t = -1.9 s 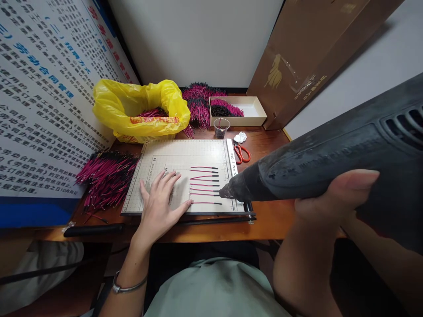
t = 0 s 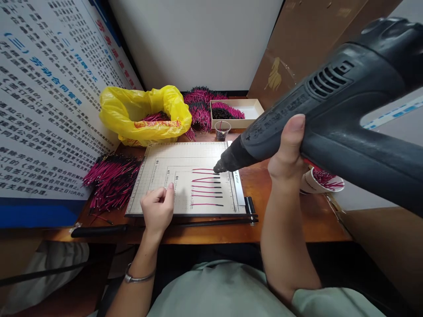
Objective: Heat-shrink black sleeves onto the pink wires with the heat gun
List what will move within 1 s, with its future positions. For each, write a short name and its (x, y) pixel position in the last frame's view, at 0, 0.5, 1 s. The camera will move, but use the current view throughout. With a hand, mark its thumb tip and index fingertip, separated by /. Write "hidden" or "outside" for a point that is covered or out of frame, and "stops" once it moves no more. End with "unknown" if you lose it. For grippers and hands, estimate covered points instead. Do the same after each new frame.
right hand: (295, 117)/(267, 111) (299, 122)/(271, 108) (288, 118)/(263, 103)

